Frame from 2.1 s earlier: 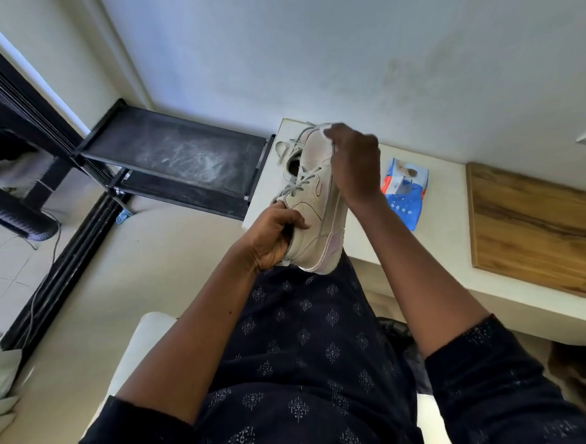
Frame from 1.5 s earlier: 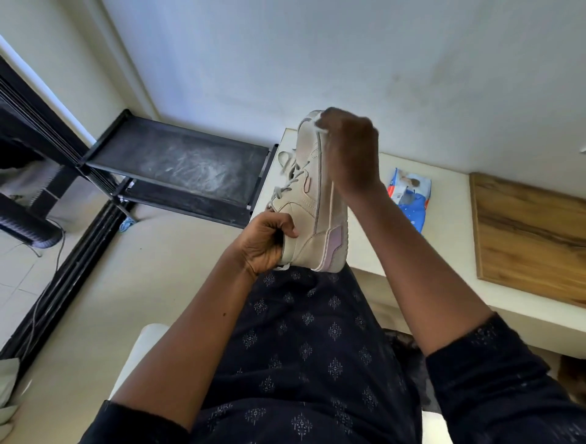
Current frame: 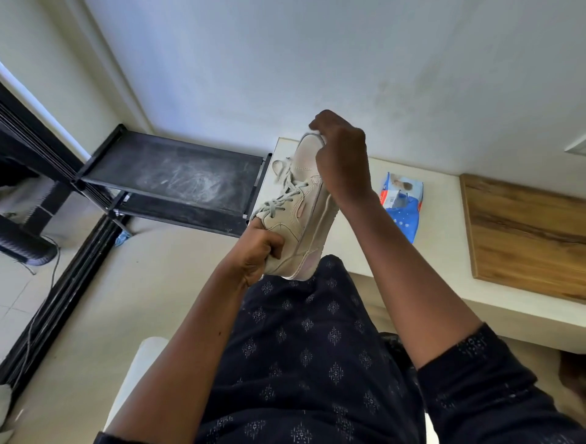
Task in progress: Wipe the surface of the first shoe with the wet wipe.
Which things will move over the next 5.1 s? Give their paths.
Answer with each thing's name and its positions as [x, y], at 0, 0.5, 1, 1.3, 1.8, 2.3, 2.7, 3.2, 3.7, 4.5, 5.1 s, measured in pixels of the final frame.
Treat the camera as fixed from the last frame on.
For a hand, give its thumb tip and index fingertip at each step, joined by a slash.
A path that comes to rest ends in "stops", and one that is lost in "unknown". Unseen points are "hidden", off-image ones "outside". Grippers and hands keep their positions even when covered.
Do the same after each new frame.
beige lace-up sneaker: [302, 207] [296, 208] [298, 215] [294, 211] [289, 210] [293, 217] [278, 213] [286, 206] [287, 202] [291, 191] [294, 201]
white wet wipe: [319, 136] [312, 173] [305, 144] [304, 145] [304, 201] [303, 170] [286, 198] [296, 189] [291, 198] [278, 209] [282, 190]
left hand: [283, 253]/[291, 226] [278, 255]/[291, 222] [277, 256]/[301, 227] [279, 254]/[293, 224] [274, 255]/[297, 221] [272, 258]/[299, 229] [272, 255]/[287, 221] [270, 249]/[294, 218] [279, 246]/[279, 221] [280, 239]/[287, 226] [280, 244]/[282, 227]
right hand: [334, 148]/[314, 130] [320, 185]/[310, 173] [320, 147]/[308, 146] [319, 149]/[303, 142] [315, 205]/[304, 201] [310, 172]/[304, 175] [298, 202]/[289, 200] [303, 190]/[299, 186] [306, 193]/[292, 193] [299, 214]/[277, 205] [301, 189]/[288, 192]

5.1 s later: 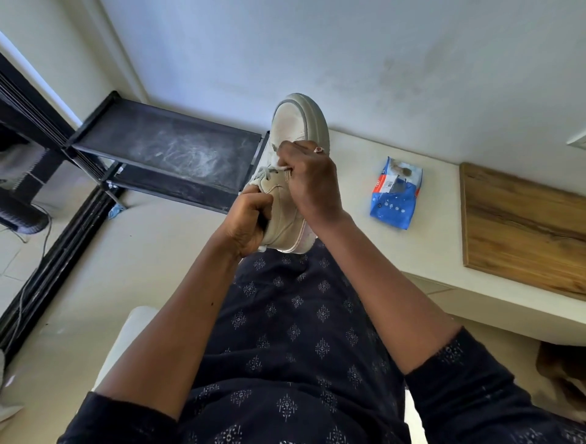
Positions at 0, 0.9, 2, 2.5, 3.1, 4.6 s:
beige lace-up sneaker: [289, 174] [299, 167] [308, 168] [315, 181] [305, 180] [305, 187]
white wet wipe: [277, 162] [290, 148] [316, 122] [326, 106] [322, 116] [321, 110]
left hand: [272, 218]/[276, 200] [259, 138]/[311, 155] [313, 182]/[307, 177] [301, 205]/[295, 187] [296, 204]/[290, 186] [283, 212]/[300, 197]
right hand: [297, 161]/[283, 165] [310, 155]/[293, 151] [329, 128]/[318, 130] [339, 115]/[325, 109] [332, 148]/[323, 135] [331, 107]/[316, 110]

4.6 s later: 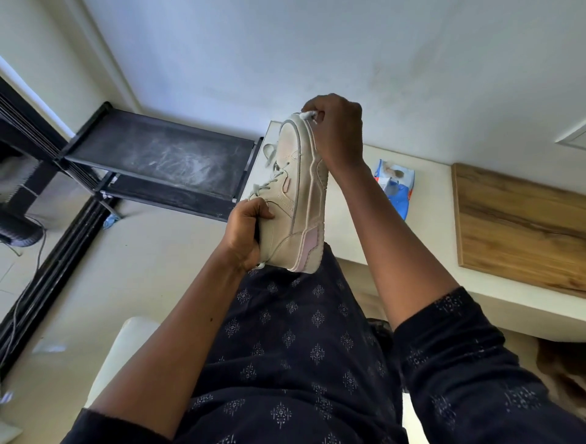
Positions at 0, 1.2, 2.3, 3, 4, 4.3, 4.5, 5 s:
beige lace-up sneaker: [294, 192] [276, 190] [272, 182] [273, 180] [274, 169] [276, 159] [276, 165] [281, 175]
white wet wipe: [309, 116] [273, 153] [255, 191] [239, 216] [254, 201] [258, 187] [256, 173] [259, 189]
left hand: [273, 218]/[290, 203] [232, 175]/[279, 178] [212, 174]/[283, 179] [207, 164]/[283, 174] [208, 151]/[286, 162] [217, 144]/[287, 155] [218, 149]/[291, 161] [223, 157]/[301, 171]
right hand: [318, 113]/[304, 116] [288, 165]/[276, 170] [267, 200]/[259, 195] [253, 206]/[245, 211] [270, 211]/[264, 197] [272, 201]/[265, 186] [269, 182]/[258, 164] [268, 192]/[267, 198]

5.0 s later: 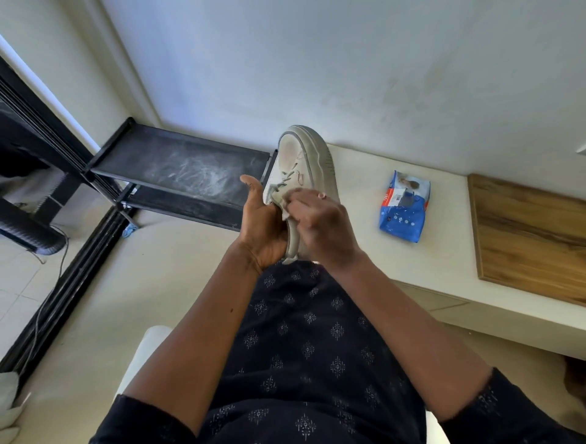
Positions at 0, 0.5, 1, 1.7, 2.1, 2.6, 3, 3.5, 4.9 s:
beige lace-up sneaker: [303, 188] [306, 188] [309, 186] [303, 189] [297, 188] [296, 196] [293, 198] [300, 196] [298, 206]
white wet wipe: [282, 201] [293, 238] [287, 229] [302, 193] [295, 215] [303, 179] [302, 221] [309, 160] [310, 155]
left hand: [247, 171]/[321, 184] [242, 170]/[317, 184] [245, 168]/[321, 184] [246, 175]/[316, 182] [241, 172]/[313, 183] [243, 177]/[312, 185] [239, 182]/[312, 189] [253, 177]/[311, 187] [242, 185]/[303, 193]
right hand: [290, 205]/[289, 210] [300, 229]/[295, 231] [294, 221]/[290, 225] [311, 197]/[302, 198] [302, 212]/[296, 212] [319, 184]/[313, 179] [321, 230]/[311, 218] [328, 162]/[320, 164] [319, 151]/[317, 156]

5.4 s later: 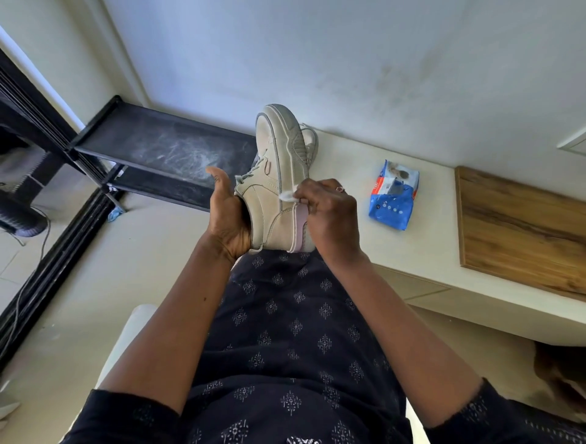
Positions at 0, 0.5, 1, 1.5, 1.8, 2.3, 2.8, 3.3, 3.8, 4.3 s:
beige lace-up sneaker: [277, 178] [281, 183] [279, 173] [283, 164] [289, 157] [299, 153] [296, 150] [292, 173] [288, 186] [285, 189]
white wet wipe: [287, 196] [279, 205] [266, 218] [264, 197] [266, 164] [282, 169] [277, 180] [269, 219] [267, 231] [272, 235]
left hand: [215, 162]/[288, 169] [222, 161]/[296, 173] [224, 156]/[293, 169] [229, 136]/[311, 166] [231, 132]/[304, 152] [241, 119]/[311, 151] [237, 116]/[311, 144] [233, 140]/[303, 163] [230, 163]/[293, 175] [227, 167]/[297, 178]
right hand: [311, 199]/[298, 195] [304, 204]/[288, 199] [281, 209]/[270, 213] [272, 189]/[264, 188] [278, 165]/[267, 159] [293, 166]/[284, 162] [288, 171]/[281, 172] [276, 213]/[273, 217] [276, 223]/[272, 228] [284, 219]/[278, 228]

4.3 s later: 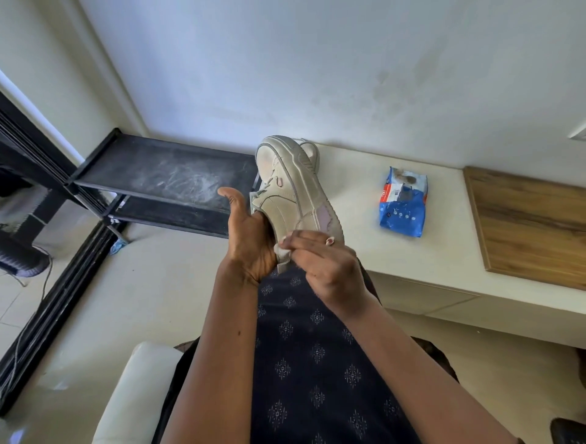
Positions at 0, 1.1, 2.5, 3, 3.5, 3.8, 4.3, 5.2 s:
beige lace-up sneaker: [292, 201] [310, 185] [311, 182] [306, 190] [292, 189] [289, 194] [309, 194] [270, 189]
white wet wipe: [282, 251] [289, 193] [318, 179] [317, 116] [301, 184] [303, 224] [322, 120] [299, 228]
left hand: [228, 182]/[304, 189] [254, 165]/[335, 180] [260, 163]/[332, 169] [296, 224]/[302, 202] [285, 223]/[292, 205] [279, 225]/[287, 207] [290, 225]/[292, 205] [258, 218]/[267, 200]
right hand: [295, 232]/[289, 243] [304, 191]/[291, 186] [335, 184]/[316, 173] [344, 119]/[327, 111] [317, 191]/[304, 180] [310, 226]/[301, 217] [336, 118]/[324, 119] [306, 230]/[296, 227]

